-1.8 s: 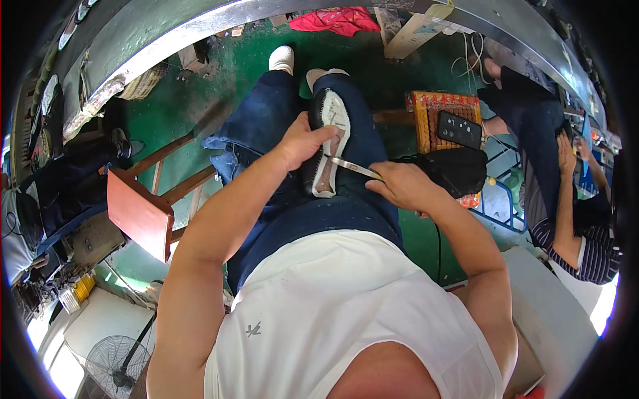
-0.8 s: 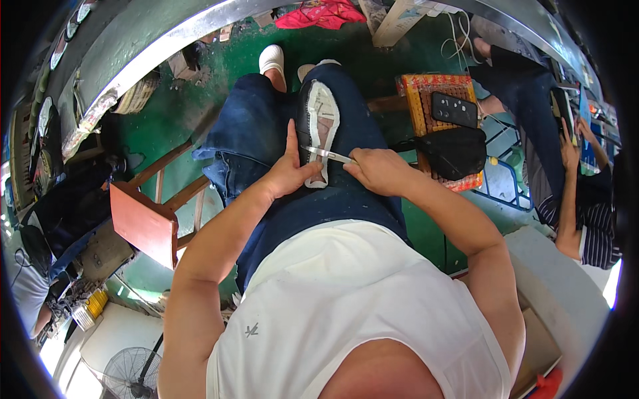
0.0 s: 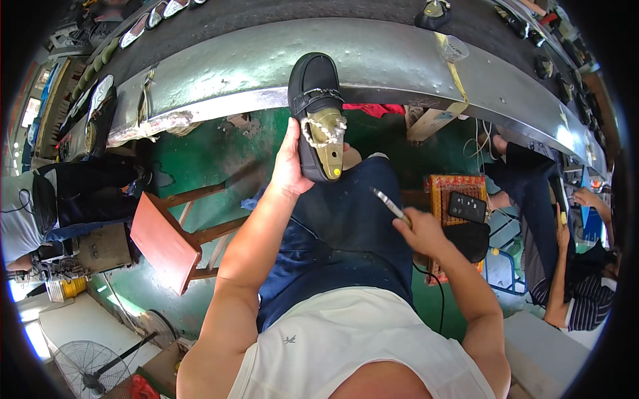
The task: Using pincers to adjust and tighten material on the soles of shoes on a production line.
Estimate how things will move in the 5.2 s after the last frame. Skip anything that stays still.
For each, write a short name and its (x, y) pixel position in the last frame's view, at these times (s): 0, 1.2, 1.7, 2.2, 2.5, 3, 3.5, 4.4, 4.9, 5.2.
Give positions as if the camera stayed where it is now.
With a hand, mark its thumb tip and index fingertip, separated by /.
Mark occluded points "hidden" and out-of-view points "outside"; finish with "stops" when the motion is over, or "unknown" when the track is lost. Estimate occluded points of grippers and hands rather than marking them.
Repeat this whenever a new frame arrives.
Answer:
metal lasting pincers: (393, 207) (404, 60) (407, 60) (408, 66) (412, 74) (411, 73) (392, 60) (405, 109) (373, 205) (368, 198)
black loafer on a last: (318, 117) (403, 3) (427, 6) (433, 14) (433, 14) (433, 14) (433, 14) (433, 14) hidden hidden
black loafer on a last: hidden outside outside outside outside outside outside (271, 37) (342, 198) (342, 202)
black loafer on a last: hidden outside outside outside outside outside (213, 2) (192, 64) stops
left hand: (288, 117)/(330, 118) (409, 10)/(391, 4) (431, 10)/(410, 3) outside outside outside (208, 19)/(189, 30) (272, 40)/(270, 33) (340, 168)/(339, 151) (342, 171)/(340, 156)
right hand: (396, 221)/(404, 216) (413, 72)/(421, 58) (415, 71)/(423, 57) (419, 76)/(425, 58) (421, 82)/(426, 64) (413, 78)/(424, 66) (405, 71)/(413, 55) (417, 132)/(423, 112) (373, 225)/(368, 224) (367, 211)/(362, 214)

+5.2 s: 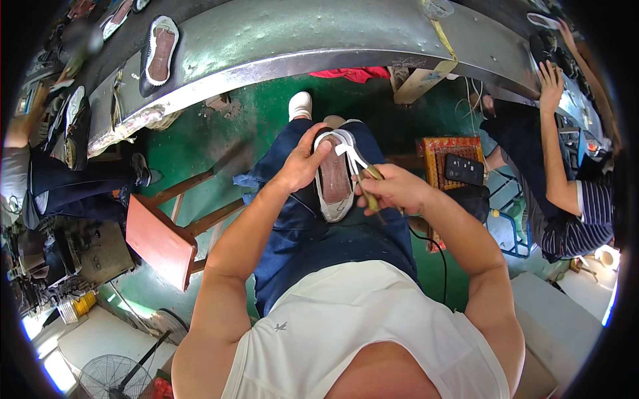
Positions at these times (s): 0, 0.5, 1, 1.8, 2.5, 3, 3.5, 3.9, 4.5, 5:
metal lasting pincers: (361, 168) (360, 166) (384, 205) (378, 156) (373, 157) (372, 170) (387, 179) (374, 195) (356, 203) (364, 168)
black loafer on a last: (333, 176) (334, 175) (349, 159) (347, 193) (345, 189) (343, 187) (351, 186) (355, 183) (335, 175) (344, 172)
left hand: (330, 142)/(327, 126) (327, 147)/(333, 127) (351, 184)/(332, 128) (342, 188)/(352, 166) (341, 215)/(329, 163) (331, 166)/(333, 175) (345, 205)/(340, 180) (352, 213)/(333, 177) (315, 174)/(321, 169) (336, 183)/(328, 162)
right hand: (361, 181)/(356, 186) (364, 183)/(370, 179) (395, 217)/(385, 194) (361, 188)/(366, 158) (360, 170)/(364, 166) (354, 186)/(356, 184) (379, 198)/(378, 191) (391, 203)/(385, 188) (366, 218)/(369, 209) (377, 179)/(378, 170)

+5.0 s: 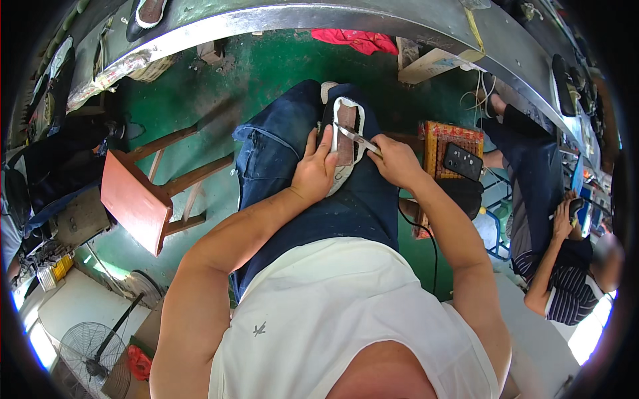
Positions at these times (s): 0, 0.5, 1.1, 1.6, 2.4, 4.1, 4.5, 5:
metal lasting pincers: (362, 142) (363, 129) (372, 159) (396, 166) (364, 160) (353, 172) (422, 100) outside
black loafer on a last: (343, 143) (344, 145) (343, 149) (334, 153) (341, 156) (347, 150) (330, 22) outside
left hand: (330, 153)/(325, 129) (340, 159)/(347, 136) (335, 177)/(323, 129) (357, 118)/(347, 84) (323, 143)/(329, 132) (337, 177)/(324, 133) (272, 19)/(335, 23) outside
right hand: (375, 156)/(376, 146) (365, 141)/(374, 147) (374, 176)/(377, 186) (391, 181)/(385, 182) (374, 180)/(382, 177) (362, 185)/(373, 183) (422, 119)/(421, 117) (416, 4)/outside

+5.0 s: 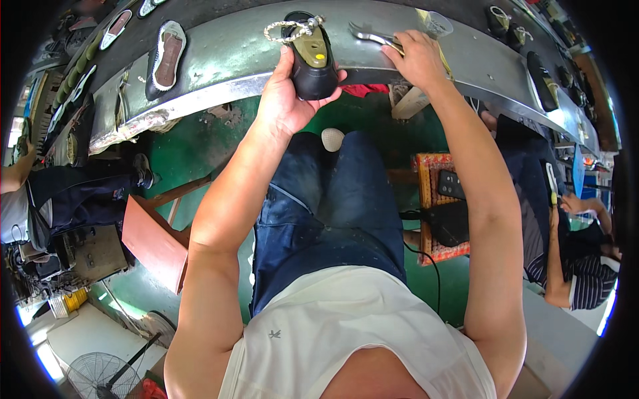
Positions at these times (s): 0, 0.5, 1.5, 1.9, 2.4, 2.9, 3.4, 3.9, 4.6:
metal lasting pincers: (381, 39) (381, 36) (381, 36) (386, 39) (382, 43) (377, 48) (353, 187) (355, 177) (374, 163)
black loafer on a last: (310, 57) outside outside outside outside hidden hidden hidden hidden
black loafer on a last: (166, 60) (166, 60) (193, 59) (323, 193) (324, 221) (333, 188) (334, 190) (332, 187) (337, 190)
left hand: (281, 48)/(322, 51) outside (205, 24)/(197, 11) (297, 200)/(282, 174) (352, 221)/(339, 201) (332, 159)/(322, 129) (328, 157)/(329, 139) (324, 150)/(326, 138) (336, 165)/(332, 140)

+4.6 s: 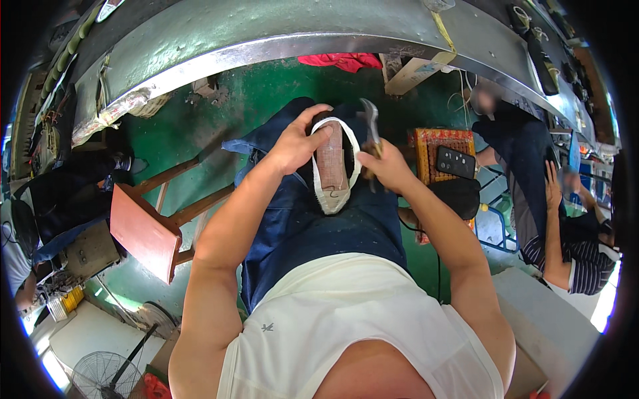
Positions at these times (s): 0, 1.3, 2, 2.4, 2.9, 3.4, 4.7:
metal lasting pincers: (373, 135) (361, 217) (369, 216) (369, 216) (369, 216) (371, 218) (361, 182)
black loafer on a last: (332, 164) (344, 182) (330, 157) (332, 152) (334, 128) (325, 159) (346, 172)
left hand: (333, 136)/(327, 110) (336, 132)/(349, 152) (305, 111)/(331, 123) (308, 106)/(335, 119) (335, 158)/(324, 107) (316, 131)/(320, 143) (331, 188)/(326, 153)
right hand: (361, 162)/(365, 154) (356, 166)/(348, 183) (331, 139)/(322, 133) (332, 179)/(323, 124) (339, 147)/(343, 99) (382, 234)/(382, 211) (379, 195)/(383, 183)

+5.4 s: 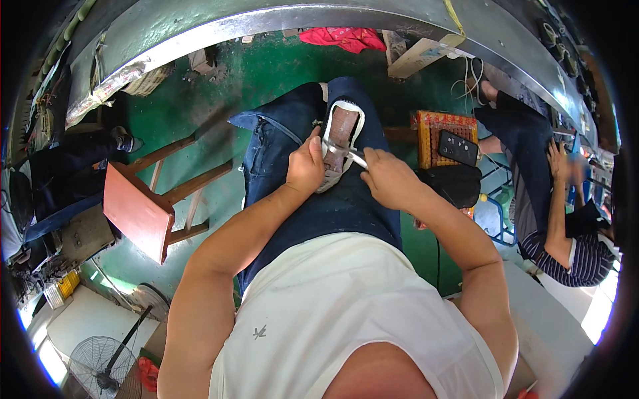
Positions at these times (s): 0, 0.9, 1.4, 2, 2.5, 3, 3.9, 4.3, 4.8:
metal lasting pincers: (353, 157) (351, 157) (395, 147) (381, 155) (375, 155) (369, 151) (388, 147) (369, 145) (357, 155)
black loafer on a last: (338, 144) (336, 148) (331, 124) (339, 146) (345, 149) (345, 147) (354, 150) (347, 159) (336, 152)
left hand: (315, 138)/(318, 130) (324, 165)/(308, 140) (311, 140)/(296, 102) (343, 145)/(328, 123) (330, 143)/(325, 145) (332, 134)/(322, 140) (343, 129)/(337, 132) (322, 131)/(337, 139) (331, 136)/(333, 129)
right hand: (362, 176)/(369, 166) (355, 166)/(365, 169) (391, 155)/(385, 166) (383, 181)/(384, 180) (385, 183)/(387, 183) (374, 176)/(378, 177) (396, 159)/(403, 175) (388, 161)/(403, 157) (361, 178)/(368, 176)

